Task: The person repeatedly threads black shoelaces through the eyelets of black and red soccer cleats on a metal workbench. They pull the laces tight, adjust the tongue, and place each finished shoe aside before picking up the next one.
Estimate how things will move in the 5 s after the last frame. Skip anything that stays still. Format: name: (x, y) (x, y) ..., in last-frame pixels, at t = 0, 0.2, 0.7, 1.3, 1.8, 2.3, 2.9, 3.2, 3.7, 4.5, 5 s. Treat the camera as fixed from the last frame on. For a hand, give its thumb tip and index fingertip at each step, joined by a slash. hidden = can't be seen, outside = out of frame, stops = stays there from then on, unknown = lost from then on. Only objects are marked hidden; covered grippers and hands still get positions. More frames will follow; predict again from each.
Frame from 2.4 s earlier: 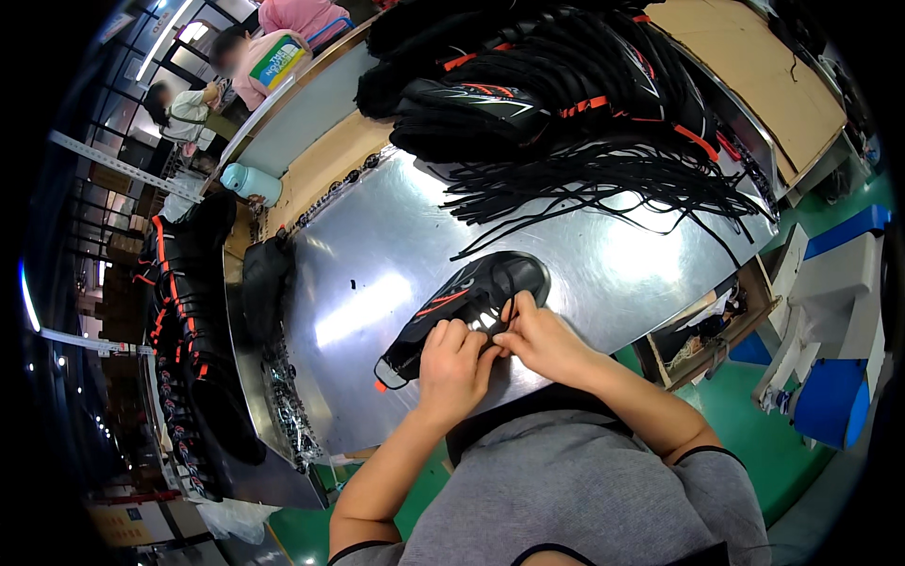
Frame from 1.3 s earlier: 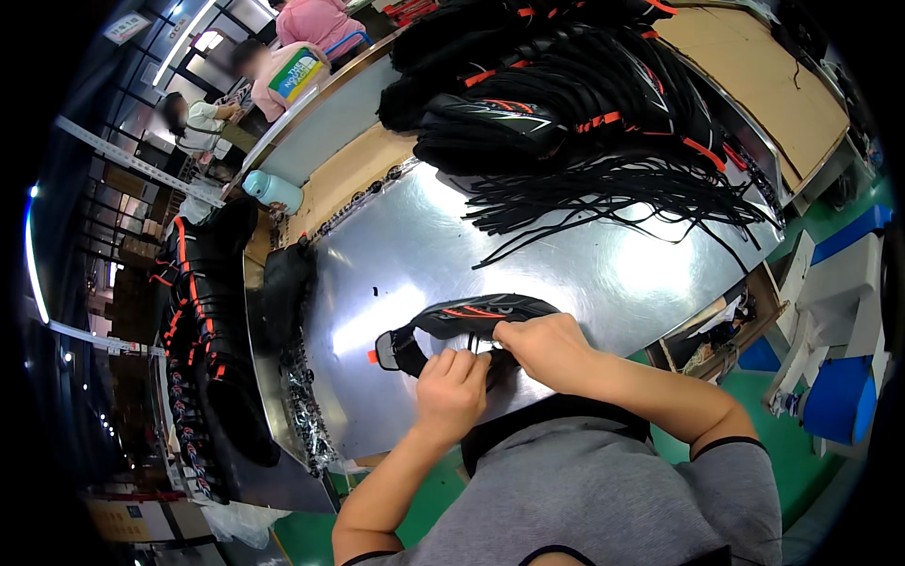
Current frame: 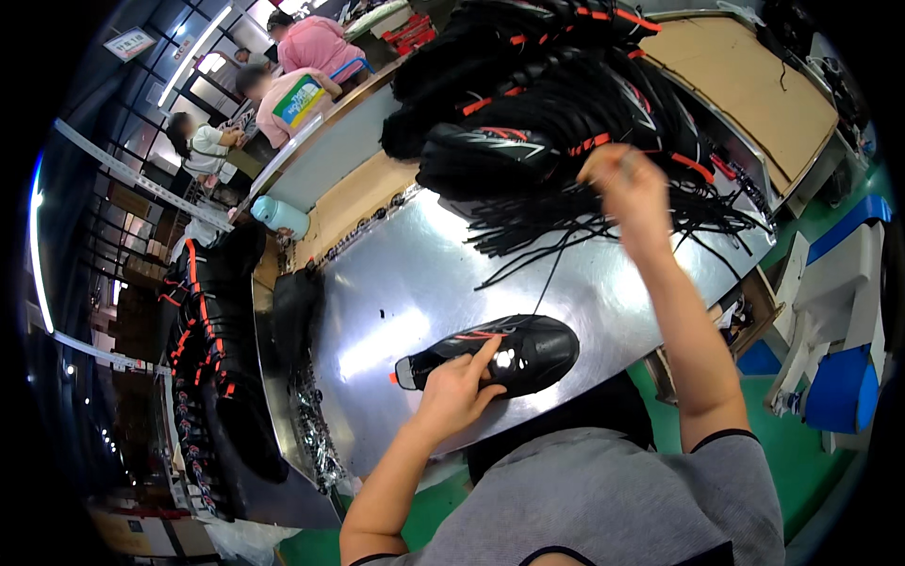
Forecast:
black shoelace: (543, 294) (524, 300) (532, 291) (518, 313) (519, 291) (499, 299) (509, 305) (514, 308) (495, 313) (461, 317) (469, 302)
small lacing awl: hidden (569, 265) (593, 270) (617, 276) (617, 276) (617, 276) (617, 276) (617, 276) (617, 276) (617, 276) (564, 287)
small lighter: hidden hidden hidden hidden hidden (563, 302) (527, 303) (532, 307) (568, 276) (651, 237) hidden
left hand: (498, 389)/(495, 339) (495, 362)/(481, 327) (522, 308)/(524, 306) (514, 311)/(516, 312) (518, 301)/(523, 300) (492, 305)/(497, 300) (503, 308)/(511, 302) (510, 311)/(518, 308) (484, 309)/(492, 305) (437, 305)/(438, 299) (457, 280)/(456, 273)
right hand: (585, 176)/(582, 172) (536, 269)/(536, 264) (593, 286)/(599, 277) (717, 166)/(716, 160) (737, 156)/(737, 148) (571, 309)/(554, 286) (527, 314)/(513, 296) (530, 317)/(518, 302) (574, 290)/(563, 269) (656, 234)/(648, 214) (537, 296)/(530, 277)

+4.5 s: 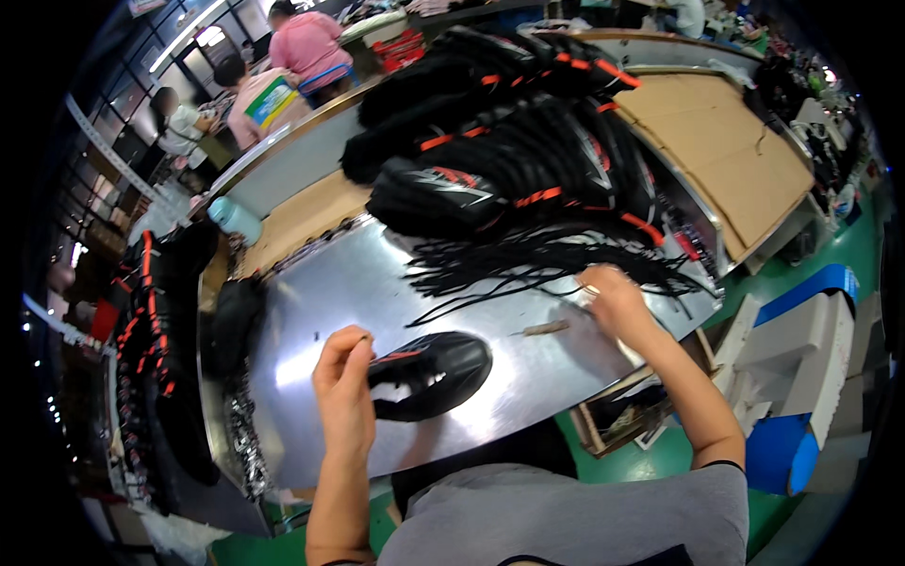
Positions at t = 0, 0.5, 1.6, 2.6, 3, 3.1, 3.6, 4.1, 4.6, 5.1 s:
black and red shoe upper: (421, 376) (421, 376) (401, 400) (420, 379) (429, 389) (430, 389) (434, 391) (436, 396) (419, 391) (411, 395)
black shoelace: (382, 359) (391, 346) (417, 361) (435, 404) (449, 408) (451, 408) (451, 410) (448, 406) (442, 388) (434, 391)
small lacing awl: (543, 328) (486, 341) (425, 342) (461, 407) (469, 414) (470, 414) hidden hidden hidden hidden
left hand: (360, 345)/(362, 339) (381, 324)/(381, 316) (392, 364)/(412, 389) (424, 404)/(429, 398) (438, 413)/(444, 413) (441, 414)/(445, 416) (443, 414)/(442, 406) (451, 420)/(449, 401) (412, 372)/(421, 373) (416, 389)/(412, 379)
right hand: (594, 291)/(588, 271) (459, 346)/(454, 326) (406, 341)/(403, 347) (431, 407)/(437, 420) (445, 415)/(444, 423) (446, 416)/(445, 423) (465, 422)/(467, 407) (454, 408)/(457, 385) (438, 349)/(439, 337) (433, 354)/(436, 347)

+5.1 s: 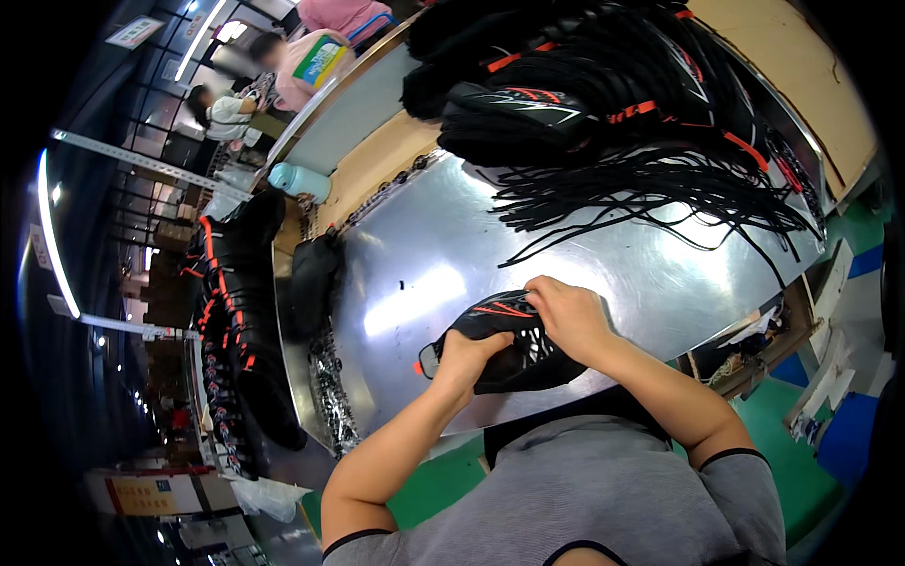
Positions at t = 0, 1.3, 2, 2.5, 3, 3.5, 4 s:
black and red shoe upper: (506, 344) (522, 329) (515, 333) (484, 341) (493, 334) stops
black shoelace: (532, 340) (509, 387) (538, 350) (497, 344) (506, 344) (504, 332) (512, 344)
small lacing awl: hidden (525, 458) (577, 352) (529, 358) (535, 355) (529, 338) hidden
left hand: (511, 338)/(507, 326) (475, 293)/(496, 305) (457, 302)/(515, 320) (490, 382)/(480, 368) (497, 368)/(492, 355) (505, 368)/(489, 350) (505, 365)/(494, 349)
right hand: (530, 297)/(533, 290) (520, 451)/(512, 449) (550, 365)/(544, 359) (510, 366)/(517, 356) (510, 357)/(519, 358) (506, 342)/(512, 340) (526, 365)/(534, 361)

